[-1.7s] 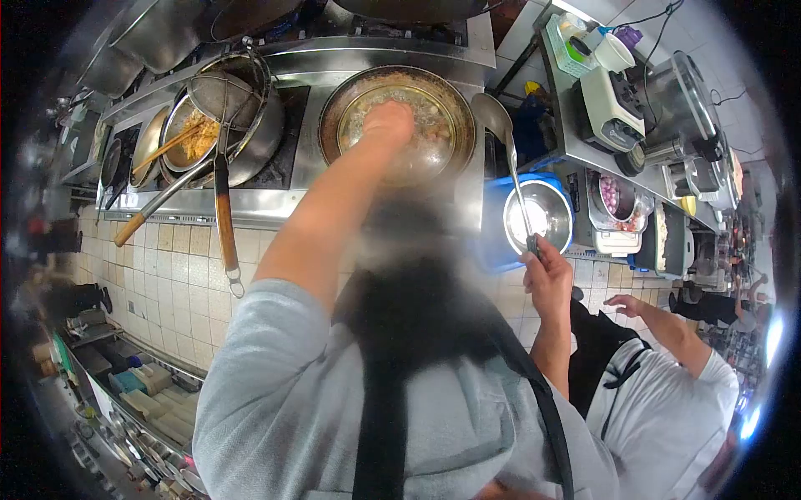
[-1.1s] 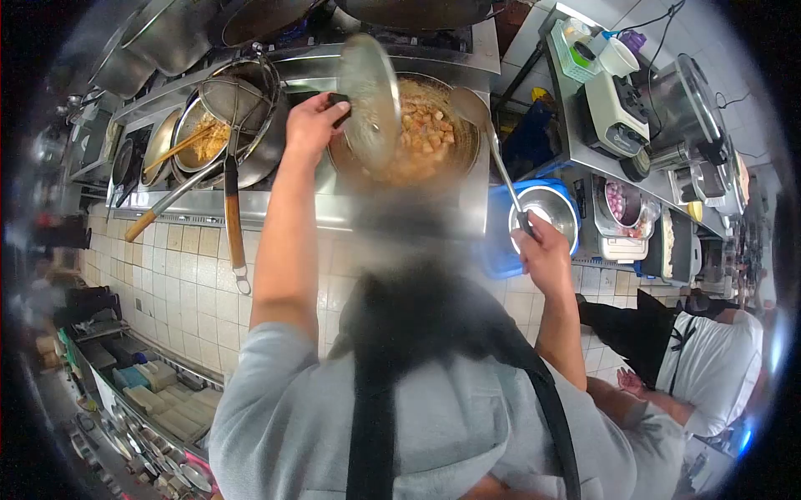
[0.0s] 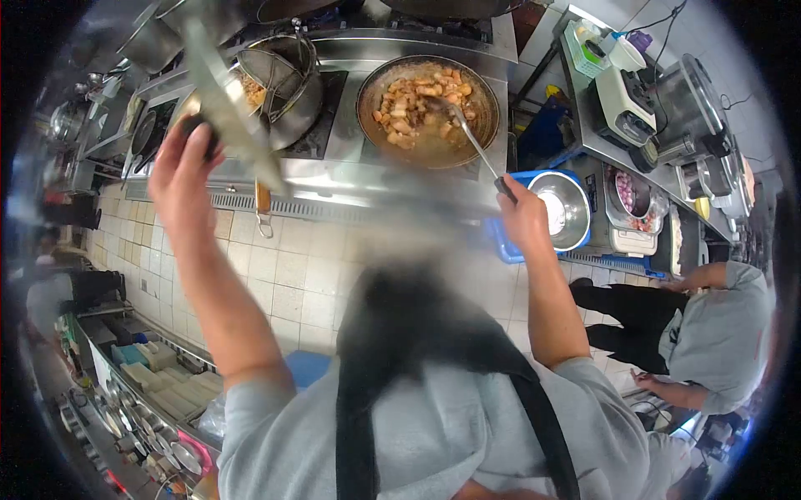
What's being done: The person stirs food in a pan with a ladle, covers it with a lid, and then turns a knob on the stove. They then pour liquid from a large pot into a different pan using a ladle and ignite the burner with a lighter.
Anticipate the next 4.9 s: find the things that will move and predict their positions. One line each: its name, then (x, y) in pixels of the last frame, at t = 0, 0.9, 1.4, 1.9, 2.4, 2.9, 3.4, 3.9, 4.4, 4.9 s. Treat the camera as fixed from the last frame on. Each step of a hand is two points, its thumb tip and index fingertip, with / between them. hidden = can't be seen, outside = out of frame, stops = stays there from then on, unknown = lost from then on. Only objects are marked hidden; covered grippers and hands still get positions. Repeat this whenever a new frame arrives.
glass lid with black knob: (225, 106) (245, 366) (254, 357) (254, 360) (260, 363) (257, 355) (261, 362) (245, 341) (243, 338) (253, 350)
long metal spatula with black handle: (477, 146) (419, 148) (438, 170) (471, 143) (461, 151) (411, 121) (475, 187) (451, 143) (452, 152) (429, 128)
left hand: (197, 125)/(194, 110) (235, 364)/(233, 365) (244, 355)/(242, 357) (245, 360)/(246, 361) (252, 360)/(252, 363) (247, 355)/(249, 354) (254, 362)/(255, 361) (240, 341)/(240, 344) (235, 339)/(234, 340) (246, 351)/(244, 351)
right hand: (505, 192)/(509, 173) (469, 192)/(460, 168) (473, 226)/(478, 211) (481, 174)/(486, 172) (468, 193)/(468, 200) (445, 167)/(446, 137) (535, 249)/(534, 211) (482, 199)/(490, 181) (460, 178)/(458, 175) (465, 170)/(461, 146)

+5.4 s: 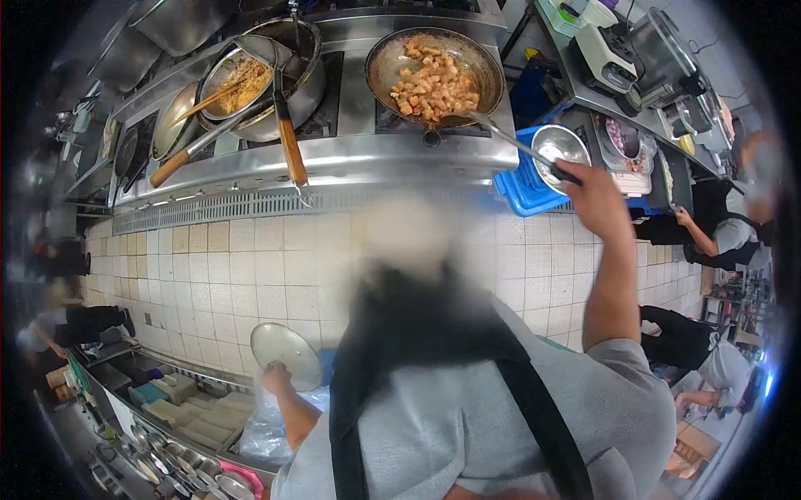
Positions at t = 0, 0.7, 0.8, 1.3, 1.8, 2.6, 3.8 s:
long metal spatula with black handle: (513, 141) (479, 105) (472, 114) (465, 85) (455, 101) (466, 107) (484, 100)
right hand: (569, 180)/(563, 160) (488, 133)/(486, 132) (486, 136)/(481, 135) (494, 119)/(490, 99) (510, 135)/(496, 115) (496, 145)/(493, 127) (527, 139)/(527, 121)

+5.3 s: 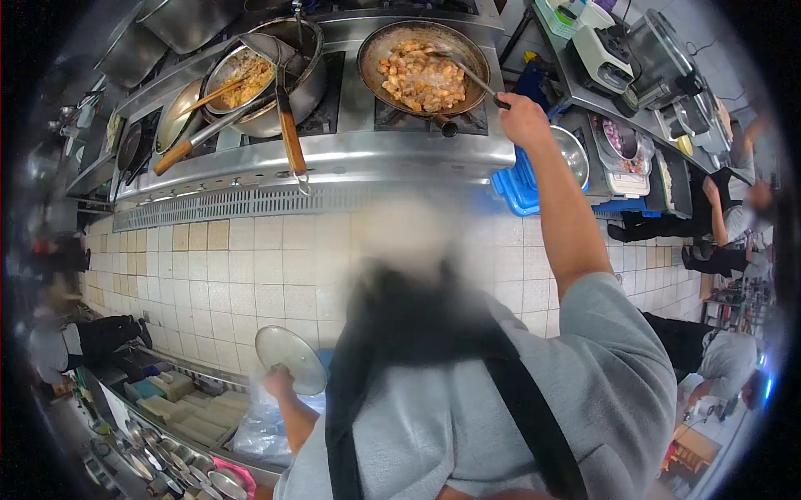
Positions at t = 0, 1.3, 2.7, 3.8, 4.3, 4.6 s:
glass lid with black knob: (290, 361) (284, 358) (187, 236) (430, 79) stops
long metal spatula with black handle: (473, 76) (420, 69) (536, 78) (533, 84) (479, 86) (476, 87)
left hand: (283, 363)/(284, 363) (275, 360)/(276, 360) (170, 261)/(153, 254) (431, 71)/(426, 66) (491, 149)/(488, 138) (451, 138)/(460, 136)
right hand: (503, 107)/(502, 93) (457, 121)/(469, 112) (548, 153)/(553, 158) (553, 165)/(555, 169) (507, 131)/(517, 132) (502, 134)/(512, 132)

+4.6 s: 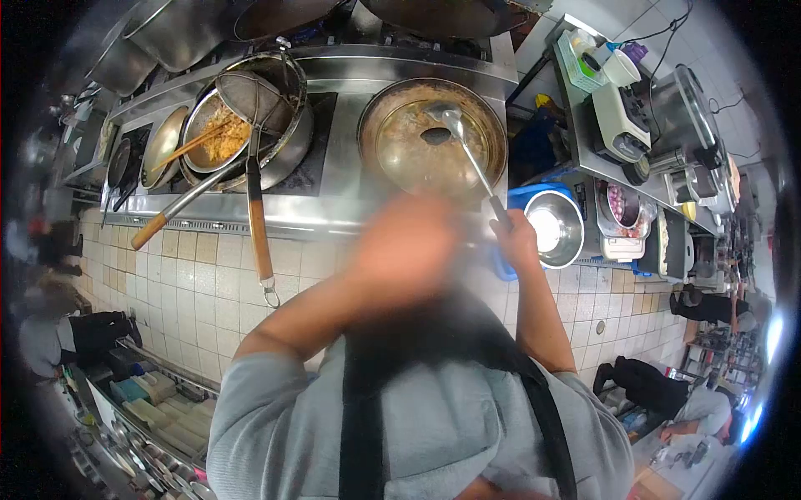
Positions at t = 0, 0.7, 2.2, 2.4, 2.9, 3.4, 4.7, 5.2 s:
silver frying pan with black handle: (163, 146) (163, 146) (163, 146) (163, 146) (163, 146) (179, 143) (155, 153) (155, 153)
left hand: (433, 243)/(444, 241) (390, 227)/(396, 209) unknown
right hand: (495, 220)/(506, 216) (524, 218)/(525, 203) (445, 288)/(457, 283) (409, 283)/(419, 279) (370, 291)/(376, 285) (330, 352)/(338, 357) (380, 408)/(378, 416) (377, 392)/(382, 384)

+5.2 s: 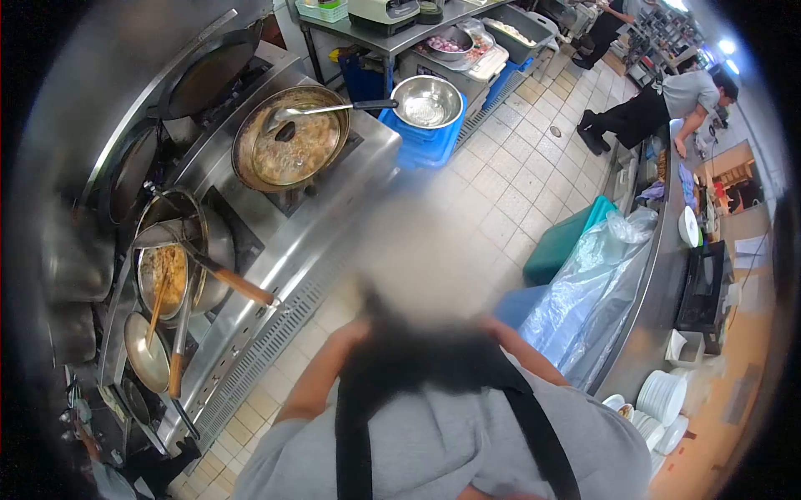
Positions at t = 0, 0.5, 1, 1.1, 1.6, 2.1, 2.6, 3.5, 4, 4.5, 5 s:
glass lid with black knob: (294, 144) (294, 144) (294, 144) (294, 144) (294, 144) (294, 144) (296, 139) (181, 176) (154, 238) (165, 235) (171, 238)
long metal spatula with black handle: (328, 109) (328, 109) (328, 109) (328, 109) (328, 109) (328, 109) (318, 114) (337, 108) (344, 127) (361, 126) (341, 93)
left hand: (385, 327)/(391, 321) (386, 295)/(390, 297) (444, 279)/(434, 276) (449, 284)/(438, 280) (423, 317)/(418, 314) (361, 254)/(349, 252) (286, 139)/(275, 134) (138, 171)/(122, 188) (119, 246)/(105, 256) (123, 241)/(105, 250) (127, 243)/(108, 252)
right hand: (463, 331)/(461, 324) (487, 308)/(492, 319) (548, 229)/(551, 240) (543, 221)/(546, 229) (497, 229)/(502, 232) (441, 145)/(442, 140) (364, 113)/(355, 102) (379, 111)/(372, 101) (409, 117)/(395, 108) (426, 109)/(412, 101) (392, 95)/(380, 83)

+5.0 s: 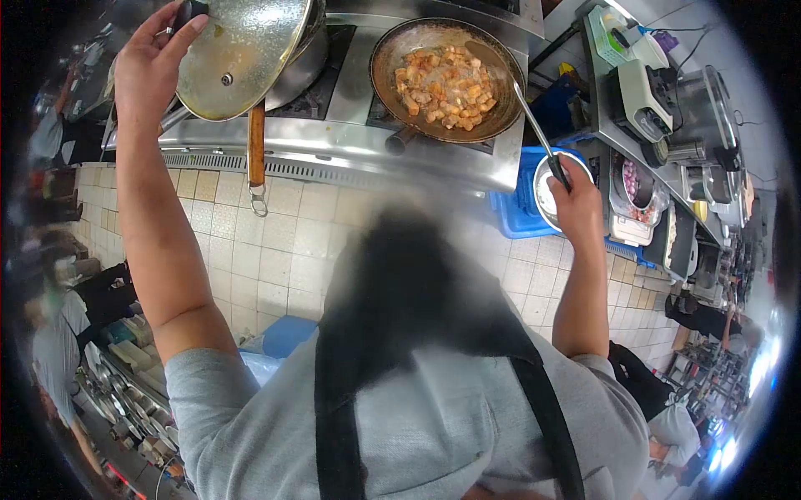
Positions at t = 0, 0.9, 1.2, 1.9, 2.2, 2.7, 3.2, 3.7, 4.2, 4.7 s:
glass lid with black knob: (242, 47) (246, 53) (251, 56) (236, 70) (230, 76) (228, 81) (220, 83) (197, 101) stops
long metal spatula with black handle: (528, 115) (491, 94) (445, 88) (480, 60) (494, 44) (458, 44) (455, 27) (452, 13) (451, 50) (510, 84)
left hand: (197, 16)/(181, 4) (202, 24)/(187, 9) (208, 27)/(192, 7) (194, 49)/(182, 29) (189, 58)/(174, 38) (187, 66)/(174, 44) (176, 67)/(162, 45) (160, 93)/(147, 76) (166, 102)/(152, 81) (165, 106)/(150, 88)
right hand: (554, 176)/(561, 154) (528, 155)/(531, 134) (501, 131)/(498, 106) (523, 89)/(520, 72) (550, 65)/(537, 42) (526, 55)/(514, 36) (506, 29)/(504, 18) (519, 12)/(512, 4) (519, 57)/(516, 42) (547, 135)/(551, 116)

